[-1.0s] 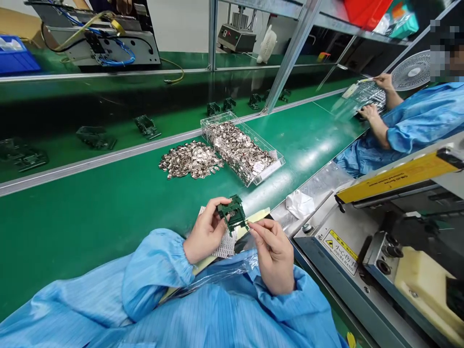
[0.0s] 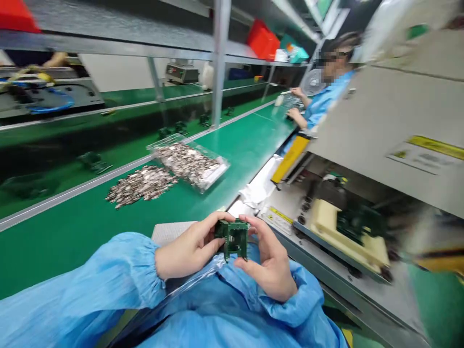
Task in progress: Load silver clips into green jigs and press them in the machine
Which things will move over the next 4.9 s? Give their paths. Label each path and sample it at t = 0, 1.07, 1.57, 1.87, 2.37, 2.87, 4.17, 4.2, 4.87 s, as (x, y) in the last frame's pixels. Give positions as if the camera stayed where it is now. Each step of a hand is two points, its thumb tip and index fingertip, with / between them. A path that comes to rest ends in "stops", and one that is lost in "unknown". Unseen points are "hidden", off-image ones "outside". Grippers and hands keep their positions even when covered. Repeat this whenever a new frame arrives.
green plastic jig: (233, 239) (354, 227) stops
green plastic jig: (357, 223) (255, 236) (248, 232) (148, 124) (147, 140) stops
green plastic jig: (94, 162) (94, 162) (94, 162) (96, 160) (99, 156) (101, 152) (134, 226) (135, 227) (151, 238)
small silver clip: hidden hidden hidden hidden hidden (167, 173) (164, 223) (162, 224) (154, 236)
left hand: (225, 241)/(236, 218) (251, 244)/(259, 223) (244, 239)/(257, 220) (157, 133)/(148, 124) (128, 149)/(101, 133) (123, 161)/(92, 145) (142, 237)/(135, 221) (142, 238)/(135, 220) (147, 244)/(148, 226)

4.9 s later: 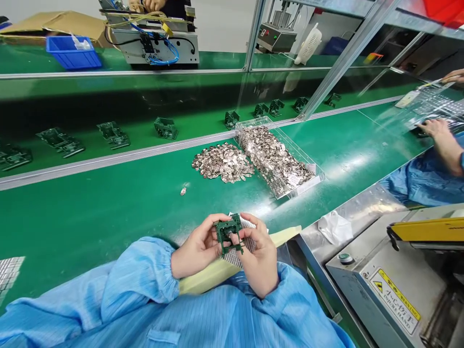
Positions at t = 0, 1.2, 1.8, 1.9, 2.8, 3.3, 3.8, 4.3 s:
green plastic jig: (230, 235) (245, 228) (266, 233) (266, 232) (266, 235) (269, 242) (319, 290) hidden
ribbed sheet of silver strips: (239, 242) (242, 244) (254, 247) (254, 248) (262, 258) (250, 244) (263, 252) (263, 252)
left hand: (230, 245)/(231, 222) (246, 234)/(244, 218) (259, 236)/(262, 220) (262, 237)/(264, 221) (264, 240)/(262, 223) (265, 246)/(265, 228) (305, 288)/(320, 267) outside
right hand: (234, 235)/(234, 241) (284, 265)/(277, 264) (266, 267)/(251, 269) (266, 269)/(251, 272) (278, 248)/(274, 244) (272, 245)/(270, 245) (335, 338)/(367, 291) unknown

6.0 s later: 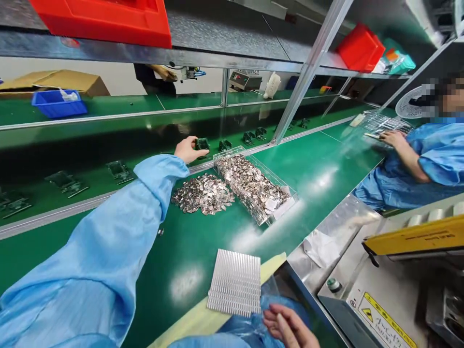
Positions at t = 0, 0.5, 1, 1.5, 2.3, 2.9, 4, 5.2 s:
green plastic jig: (202, 145) (206, 148) (211, 150) stops
green plastic jig: (160, 171) (160, 171) (160, 171) (160, 171) (160, 171) (173, 159) (193, 281) (203, 283)
ribbed sheet of silver strips: (235, 282) (231, 278) (231, 288) (216, 315) (195, 302) stops
left hand: (209, 151)/(201, 140) (215, 160)/(210, 144) (222, 280)/(227, 264) outside/(223, 298) (180, 199)/(180, 189) (176, 161)/(172, 154) (199, 274)/(209, 254) (203, 285)/(208, 263)

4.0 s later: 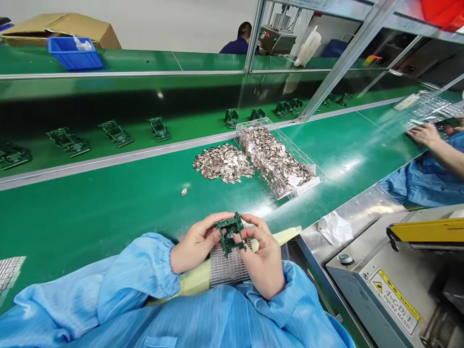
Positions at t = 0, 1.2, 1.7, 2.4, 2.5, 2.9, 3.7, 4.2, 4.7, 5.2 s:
green plastic jig: (231, 234) (236, 238) (237, 241) (246, 235) (252, 233) (273, 233) (270, 232) (273, 236) (282, 251) outside
ribbed sheet of silver strips: (229, 263) (229, 263) (229, 263) (245, 277) (244, 278) (250, 267) (246, 263) (245, 263) (244, 258) (245, 239)
left hand: (225, 232)/(234, 217) (227, 243)/(232, 225) (226, 245)/(231, 228) (239, 238)/(238, 219) (245, 234)/(246, 215) (261, 234)/(269, 218) (268, 235)/(264, 217) (265, 238)/(266, 221) (264, 247)/(271, 234) outside/(424, 334)
right hand: (237, 235)/(237, 241) (241, 237)/(241, 240) (241, 238)/(240, 242) (274, 264)/(261, 267) (266, 269)/(253, 278) (261, 274)/(251, 284) (263, 266)/(257, 269) (286, 256)/(280, 250) (274, 245)/(276, 252) outside

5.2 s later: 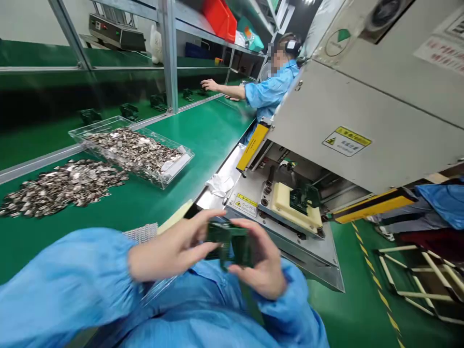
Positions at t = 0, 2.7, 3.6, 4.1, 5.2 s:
green plastic jig: (304, 196) (34, 115) (60, 126) stops
green plastic jig: outside outside outside (30, 208) (85, 240)
small silver clip: hidden hidden (97, 176) (83, 211) (98, 237)
left hand: (216, 242)/(228, 211) (45, 122)/(20, 110) outside (46, 212)/(15, 190) (88, 242)/(86, 227)

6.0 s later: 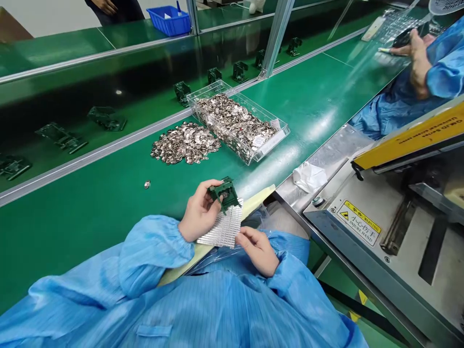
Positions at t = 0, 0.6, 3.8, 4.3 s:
green plastic jig: (224, 194) (226, 184) hidden hidden
ribbed sheet of silver strips: (222, 226) (225, 221) (244, 219) (244, 219)

